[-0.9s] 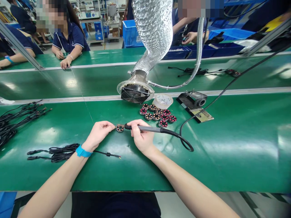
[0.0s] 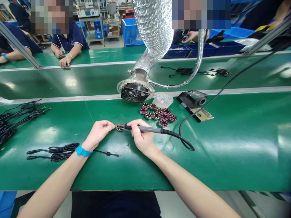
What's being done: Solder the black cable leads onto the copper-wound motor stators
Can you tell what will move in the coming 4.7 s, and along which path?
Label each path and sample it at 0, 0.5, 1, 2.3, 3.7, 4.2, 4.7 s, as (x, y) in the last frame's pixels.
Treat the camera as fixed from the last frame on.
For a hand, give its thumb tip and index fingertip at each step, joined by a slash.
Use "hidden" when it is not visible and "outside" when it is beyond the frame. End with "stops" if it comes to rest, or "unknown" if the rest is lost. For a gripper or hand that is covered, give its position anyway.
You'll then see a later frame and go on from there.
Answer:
grey soldering iron: (145, 128) (135, 129) (127, 127) (127, 130) (145, 134) (145, 133) (130, 131)
right hand: (132, 123)/(128, 127) (125, 122)/(121, 120) (120, 124)/(116, 118) (121, 125)/(115, 121) (132, 128)/(127, 132) (133, 128)/(128, 131) (122, 125)/(118, 121)

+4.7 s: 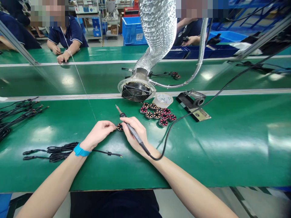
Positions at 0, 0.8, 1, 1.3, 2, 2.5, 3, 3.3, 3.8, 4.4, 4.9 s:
grey soldering iron: (132, 130) (127, 132) (126, 132) (135, 128) (131, 127) (130, 125) (150, 134) (149, 137) (147, 136) (150, 135) (139, 131)
right hand: (124, 124)/(120, 120) (122, 127)/(117, 121) (121, 128)/(116, 122) (128, 123)/(125, 117) (123, 129)/(121, 118) (121, 129)/(120, 117) (140, 125)/(133, 131) (138, 127)/(131, 134) (136, 127)/(129, 134) (138, 126)/(131, 132) (130, 123)/(125, 123)

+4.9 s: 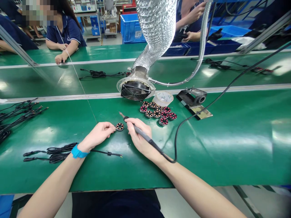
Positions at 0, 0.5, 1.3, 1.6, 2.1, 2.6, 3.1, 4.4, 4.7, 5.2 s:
grey soldering iron: (138, 131) (127, 128) stops
bundled black cable: (63, 149) (59, 151) stops
thin solder wire: (78, 76) (67, 55) (63, 50) (63, 52) (63, 51) (63, 56) (66, 58) (69, 65) stops
right hand: (129, 123)/(124, 123) (121, 129)/(117, 117) (121, 129)/(118, 117) (121, 128)/(118, 116) (120, 129)/(117, 118) (121, 129)/(118, 117) (121, 129)/(118, 117) (121, 129)/(116, 119) stops

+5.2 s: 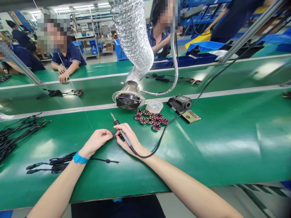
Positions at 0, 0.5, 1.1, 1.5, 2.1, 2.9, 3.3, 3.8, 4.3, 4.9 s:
grey soldering iron: (124, 135) (124, 135) (124, 135) (124, 135) (121, 138) (166, 136) (163, 130) (135, 145) (132, 149) (133, 149)
copper-wound motor stator: (121, 136) (120, 136) (120, 137) (120, 136) (114, 135) (113, 130) stops
copper-wound motor stator: (156, 127) (156, 127) (156, 127) (156, 127) (156, 127) (158, 126) (156, 127) (126, 144) (124, 147) (124, 147)
bundled black cable: (63, 160) (63, 160) (63, 160) (63, 160) (63, 162) (54, 169) (63, 162) (61, 166) (64, 157) (64, 157)
thin solder wire: (74, 86) (74, 86) (73, 86) (73, 86) (72, 89) (80, 99) (51, 98) (56, 97) (76, 87) (84, 85)
left hand: (114, 135)/(112, 138) (116, 136)/(114, 139) (114, 134)/(114, 137) (115, 133)/(115, 137) (116, 132)/(115, 135) (97, 122)/(97, 123) (71, 156)/(72, 154) (83, 150)/(83, 147) (123, 148)/(123, 145) (124, 147)/(123, 148)
right hand: (119, 137)/(114, 128) (119, 136)/(114, 128) (119, 137)/(114, 128) (118, 137)/(114, 128) (118, 139)/(112, 129) (161, 131)/(158, 127) (153, 131)/(156, 125) (126, 151)/(126, 142) stops

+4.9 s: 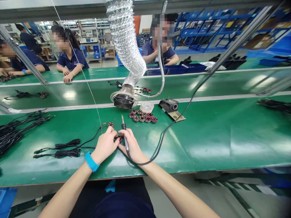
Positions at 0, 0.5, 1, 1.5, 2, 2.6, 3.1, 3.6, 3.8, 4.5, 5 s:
grey soldering iron: (126, 139) (125, 139) (125, 138) (125, 139) (125, 139) (125, 139) (125, 137) (120, 136) (119, 134) (117, 136) (110, 138)
copper-wound motor stator: (119, 139) (118, 139) (118, 139) (117, 139) (117, 139) (117, 140) (117, 138) (112, 138) (110, 137) (112, 136) (105, 137)
thin solder wire: (88, 85) (82, 87) (80, 87) (81, 90) (83, 90) (81, 90) (88, 93) (86, 86) (85, 86) (81, 88) (83, 89)
left hand: (118, 138)/(118, 139) (115, 133)/(114, 138) (117, 138)/(114, 142) (116, 140)/(114, 144) (115, 141)/(115, 143) (111, 139)/(110, 142) (109, 152)/(111, 152) (108, 137)/(109, 137) (109, 138)/(109, 139) (107, 135)/(106, 136) (107, 140)/(107, 142)
right hand: (119, 143)/(118, 133) (120, 143)/(118, 133) (119, 143)/(117, 134) (119, 143)/(117, 134) (118, 143)/(118, 134) (117, 142)/(117, 134) (117, 140)/(117, 133) (112, 139)/(111, 130) (111, 134)/(110, 129) (108, 136)/(109, 130) (105, 136)/(101, 132)

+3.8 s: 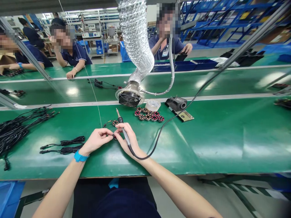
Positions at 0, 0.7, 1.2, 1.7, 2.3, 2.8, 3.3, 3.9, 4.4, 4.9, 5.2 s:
grey soldering iron: (125, 133) (123, 135) (116, 136) (122, 137) (131, 134) (137, 140) (137, 139) (138, 138) (137, 138) (127, 134) (127, 135)
thin solder wire: (90, 82) (86, 84) (88, 85) (88, 86) (91, 86) (91, 89) (91, 89) (91, 90) (91, 90) (92, 90) (95, 90)
right hand: (117, 133)/(116, 127) (114, 134)/(115, 128) (111, 135)/(107, 130) (117, 136)/(114, 131) (125, 129)/(123, 121) (129, 132)/(122, 134) (129, 131)/(123, 133) (130, 130)/(124, 132) (130, 130)/(123, 132) (123, 129)/(118, 125) (121, 130)/(118, 125)

